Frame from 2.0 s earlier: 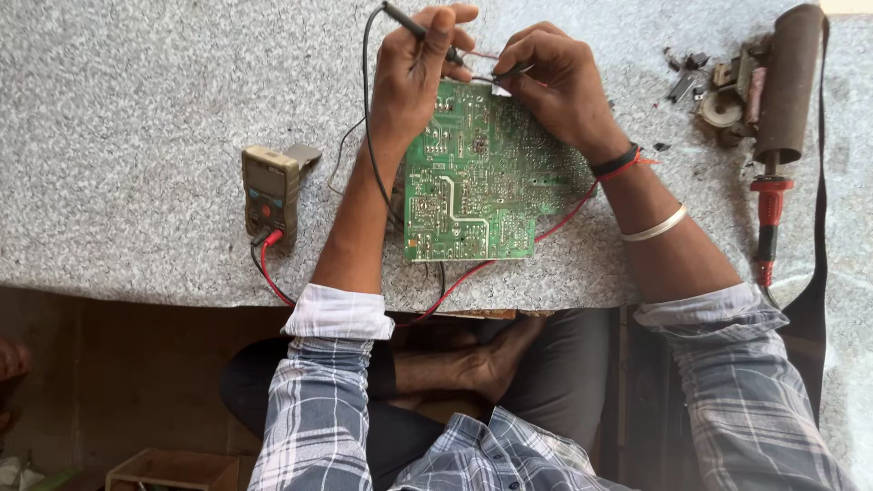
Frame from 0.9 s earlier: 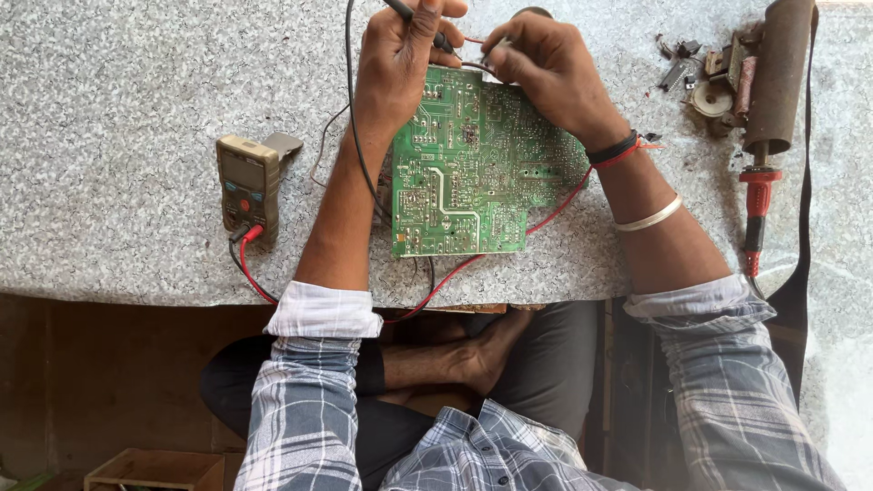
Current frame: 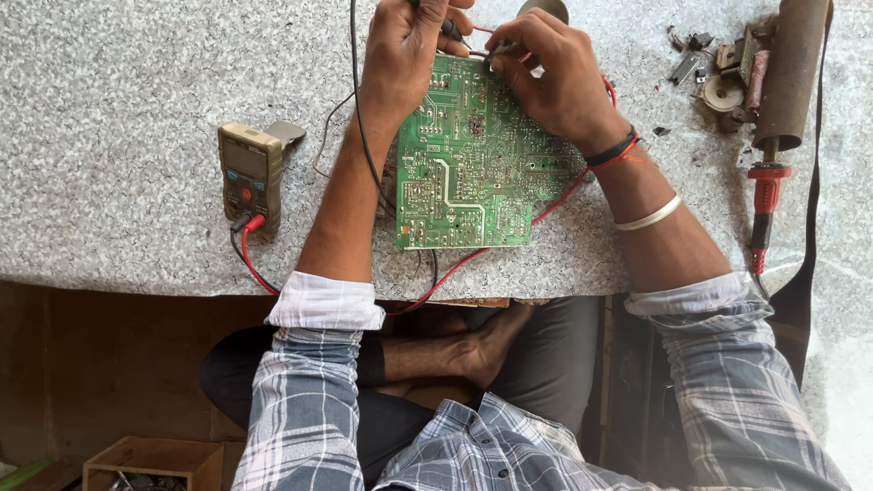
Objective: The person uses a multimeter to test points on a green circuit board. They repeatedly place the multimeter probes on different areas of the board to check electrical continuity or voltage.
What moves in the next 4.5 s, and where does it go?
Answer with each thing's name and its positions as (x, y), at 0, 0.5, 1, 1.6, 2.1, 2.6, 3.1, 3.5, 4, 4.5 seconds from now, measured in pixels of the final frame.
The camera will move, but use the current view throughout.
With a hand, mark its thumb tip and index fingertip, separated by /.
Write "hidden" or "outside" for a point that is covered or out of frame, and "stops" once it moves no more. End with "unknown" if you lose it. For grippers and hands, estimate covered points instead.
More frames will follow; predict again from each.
black multimeter probe: (431, 12) (437, 29) (437, 32) (400, 21) (386, 14) (370, 7) (376, 17) (376, 19) (379, 26) (388, 25)
small black capacitor: (502, 49) (505, 72) (507, 76) (471, 68) (455, 62) (440, 51) (443, 65) (443, 66) (439, 75) (451, 78)
left hand: outside (447, 8)/(476, 12) (448, 14)/(477, 21) outside/(445, 8) outside/(430, 5) outside/(414, 1) outside/(420, 9) outside/(424, 12) (391, 8)/(424, 23) (404, 8)/(435, 22)
right hand: (496, 60)/(496, 47) (499, 81)/(501, 70) (499, 83)/(501, 71) (471, 73)/(467, 65) (455, 68)/(451, 60) (438, 56)/(438, 45) (445, 73)/(439, 61) (448, 70)/(441, 60) (440, 78)/(436, 67) (456, 85)/(450, 75)

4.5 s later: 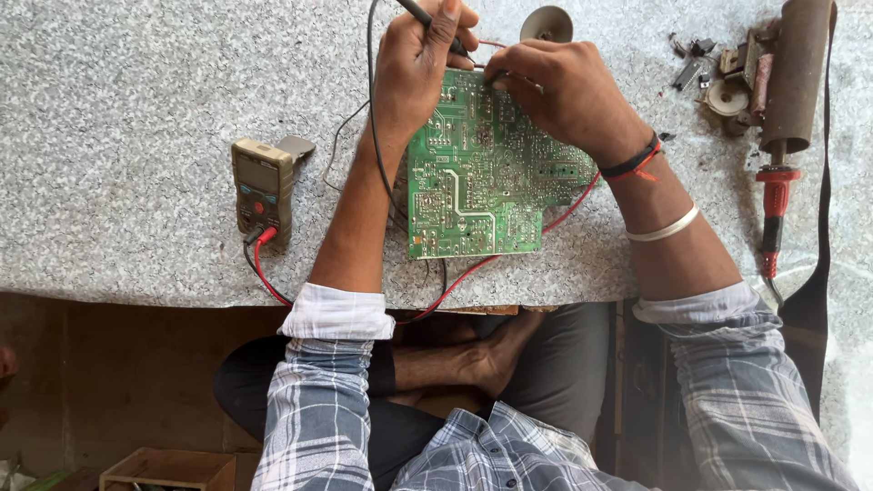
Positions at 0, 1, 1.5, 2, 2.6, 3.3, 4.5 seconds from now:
black multimeter probe: (432, 26) (446, 12) (447, 8) outside outside outside outside
small black capacitor: (495, 76) (504, 64) (499, 52) (493, 45) (472, 47) (457, 48) (455, 41)
left hand: (451, 8)/(476, 22) outside/(485, 0) outside outside outside/(459, 5) outside/(445, 6) outside
right hand: (499, 83)/(494, 73) (507, 69)/(506, 61) (503, 60)/(503, 48) (499, 50)/(490, 37) (473, 58)/(476, 41) (459, 60)/(460, 40) (454, 45)/(455, 29)

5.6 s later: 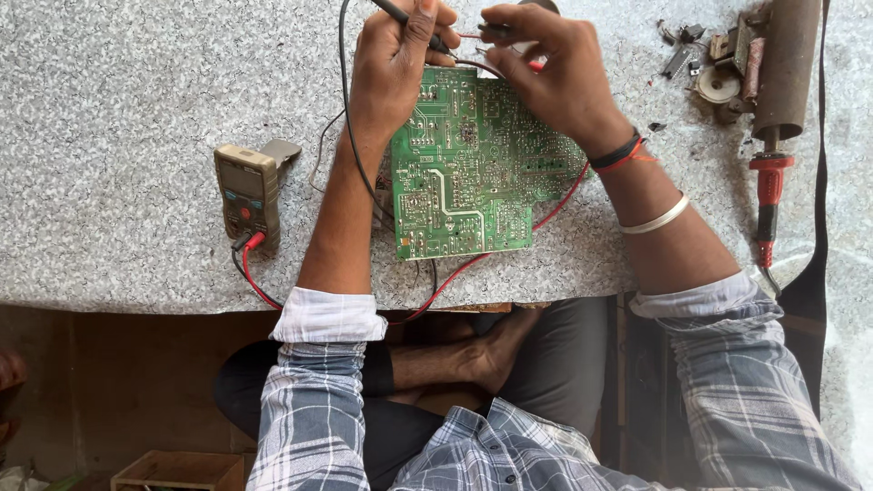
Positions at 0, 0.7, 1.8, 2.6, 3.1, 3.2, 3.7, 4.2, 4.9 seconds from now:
black multimeter probe: (412, 25) (394, 26) (391, 34) (397, 57) stops
red multimeter probe: (536, 64) (536, 64) (500, 83) (504, 70) (503, 67) (502, 67) hidden hidden hidden
small black capacitor: (495, 30) (488, 39) (478, 64) (476, 49) stops
left hand: (427, 8)/(452, 21) (417, 9)/(442, 30) (437, 35)/(439, 30) (455, 68)/(450, 47) (453, 64)/(449, 49) stops
right hand: (489, 51)/(489, 12) (460, 79)/(477, 23) (458, 70)/(456, 55) (459, 57)/(457, 34) (459, 57)/(454, 39) stops

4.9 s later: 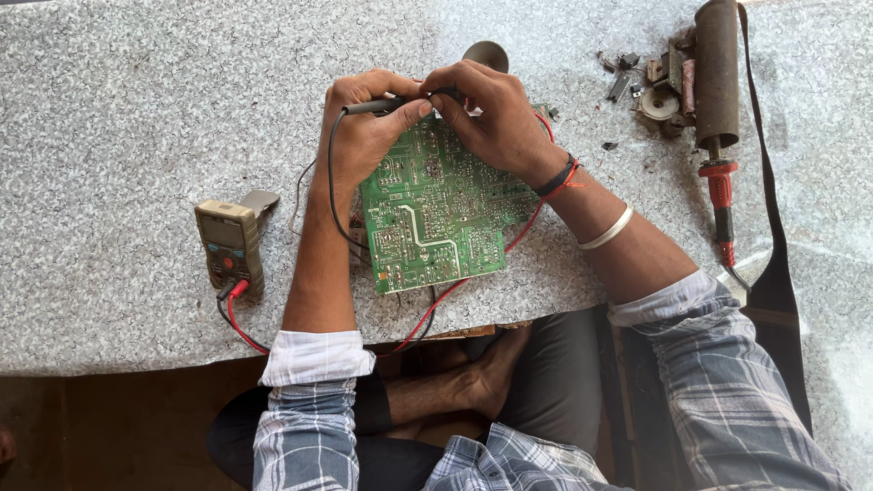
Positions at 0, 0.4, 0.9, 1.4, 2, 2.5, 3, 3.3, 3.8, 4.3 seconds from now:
right hand: (434, 101)/(429, 87) (433, 102)/(428, 86) (435, 100)/(430, 85) (438, 98)/(433, 84) (438, 98)/(435, 85) (439, 97)/(436, 82) (439, 92)/(438, 80) (443, 90)/(446, 80) (446, 94)/(449, 85) (444, 96)/(446, 88)

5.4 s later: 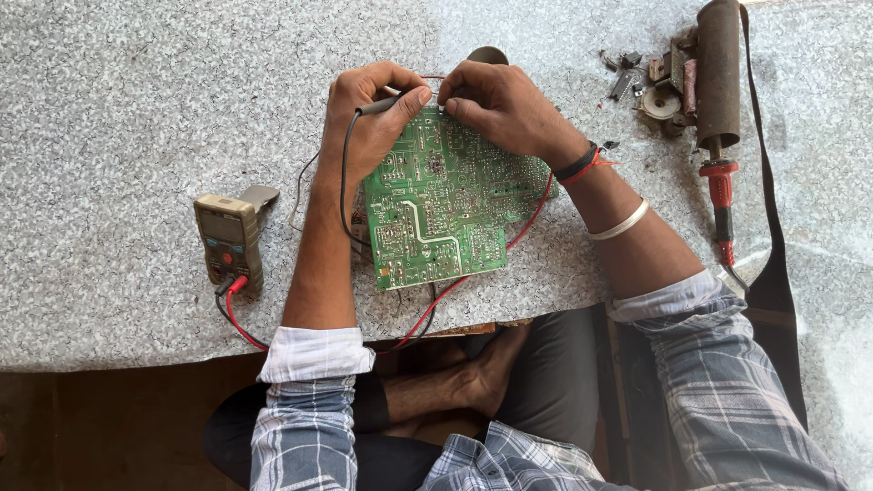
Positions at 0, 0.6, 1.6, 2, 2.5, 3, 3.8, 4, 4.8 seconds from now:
black multimeter probe: (390, 102) (385, 101) (330, 108) (325, 110) (330, 103) (355, 92) (367, 94) (372, 92) (364, 94)
left hand: (431, 94)/(426, 87) (426, 93)/(421, 85) (376, 102)/(372, 91) (375, 103)/(371, 93) (381, 96)/(375, 88) (396, 86)/(390, 80) (410, 83)/(402, 81) (411, 82)/(405, 79) (404, 78)/(399, 82)
right hand: (447, 106)/(443, 98) (444, 104)/(437, 83) (396, 115)/(394, 97) (393, 115)/(390, 104) (398, 106)/(393, 102) (413, 94)/(407, 84) (428, 87)/(418, 85) (426, 90)/(422, 92) (416, 87)/(411, 94)

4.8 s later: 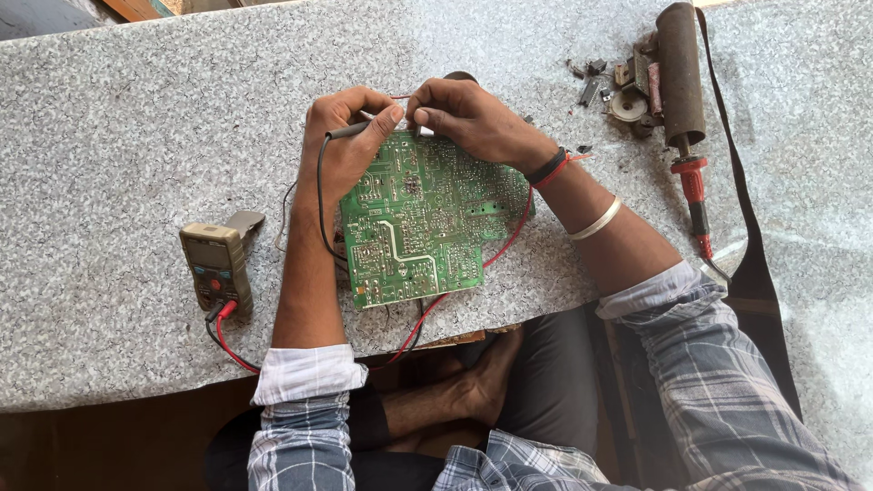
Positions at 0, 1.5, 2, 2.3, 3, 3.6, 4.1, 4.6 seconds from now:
right hand: (413, 118)/(409, 123) (425, 120)/(420, 126) (425, 120)/(417, 125) (427, 127)/(413, 122) (426, 132)/(417, 122) (427, 130)/(424, 122) (432, 128)/(427, 118) (428, 132)/(412, 109)

